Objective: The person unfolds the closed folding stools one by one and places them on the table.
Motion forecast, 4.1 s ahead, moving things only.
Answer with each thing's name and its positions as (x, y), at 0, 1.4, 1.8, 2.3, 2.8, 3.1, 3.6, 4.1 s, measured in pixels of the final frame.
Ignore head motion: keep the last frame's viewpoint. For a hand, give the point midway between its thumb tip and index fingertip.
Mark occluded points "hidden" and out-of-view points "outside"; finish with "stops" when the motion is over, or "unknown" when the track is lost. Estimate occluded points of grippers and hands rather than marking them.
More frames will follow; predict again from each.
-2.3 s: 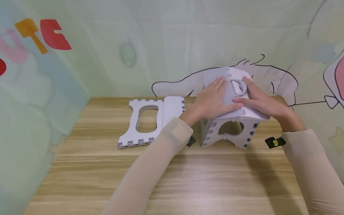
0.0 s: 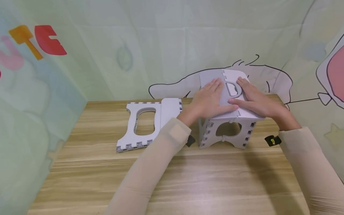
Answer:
left hand: (222, 93) (217, 97) (211, 104) (193, 116) (166, 123) (154, 125) (139, 125) (132, 131)
right hand: (227, 89) (218, 95) (210, 103) (194, 117) (183, 125) (179, 124) (181, 121) (182, 119)

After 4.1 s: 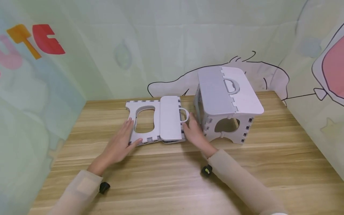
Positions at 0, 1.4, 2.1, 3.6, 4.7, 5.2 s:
light gray folding stool: (154, 121) (154, 121) (154, 121) (154, 117) (149, 110) (145, 107)
left hand: (132, 129) (133, 131) (133, 131) (131, 132) (126, 129) (123, 128)
right hand: (181, 116) (180, 115) (180, 115) (178, 109) (169, 99) (161, 93)

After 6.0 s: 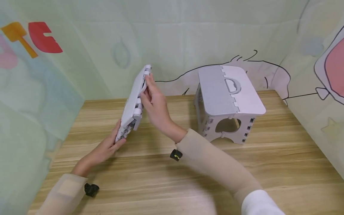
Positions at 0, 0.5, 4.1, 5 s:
light gray folding stool: (133, 106) (125, 106) (102, 104) (101, 104)
left hand: (119, 127) (111, 126) (96, 130) (97, 130)
right hand: (137, 85) (122, 80) (85, 76) (93, 78)

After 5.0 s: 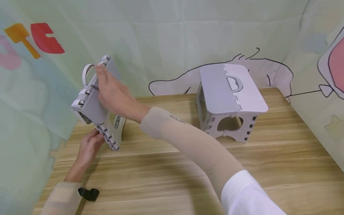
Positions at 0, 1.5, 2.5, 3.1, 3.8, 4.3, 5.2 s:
light gray folding stool: (103, 103) (104, 103) (103, 103) (104, 103) (105, 103) (108, 103) (112, 103)
right hand: (95, 78) (101, 130) (103, 131) (104, 130) (107, 130) (110, 129) (117, 130)

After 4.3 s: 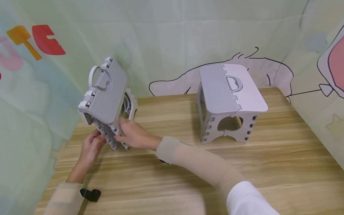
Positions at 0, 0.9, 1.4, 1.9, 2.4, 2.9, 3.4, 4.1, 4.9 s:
light gray folding stool: (109, 104) (113, 104) (115, 103) (116, 104) (118, 104) (119, 104) (120, 104) (122, 104) (123, 105)
right hand: (111, 129) (118, 130) (120, 130) (122, 130) (123, 130) (125, 130) (127, 130) (130, 129) (132, 129)

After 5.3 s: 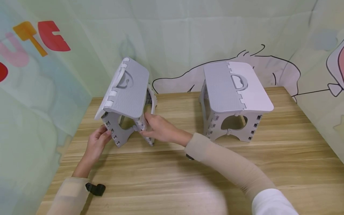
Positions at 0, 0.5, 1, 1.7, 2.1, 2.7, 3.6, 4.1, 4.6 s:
left hand: (106, 127) (106, 127) (106, 128) (106, 128) (107, 127) (96, 120) (88, 95) (103, 83) (110, 82)
right hand: (136, 126) (138, 126) (140, 127) (139, 126) (138, 127) (139, 121) (136, 85) (125, 78) (119, 80)

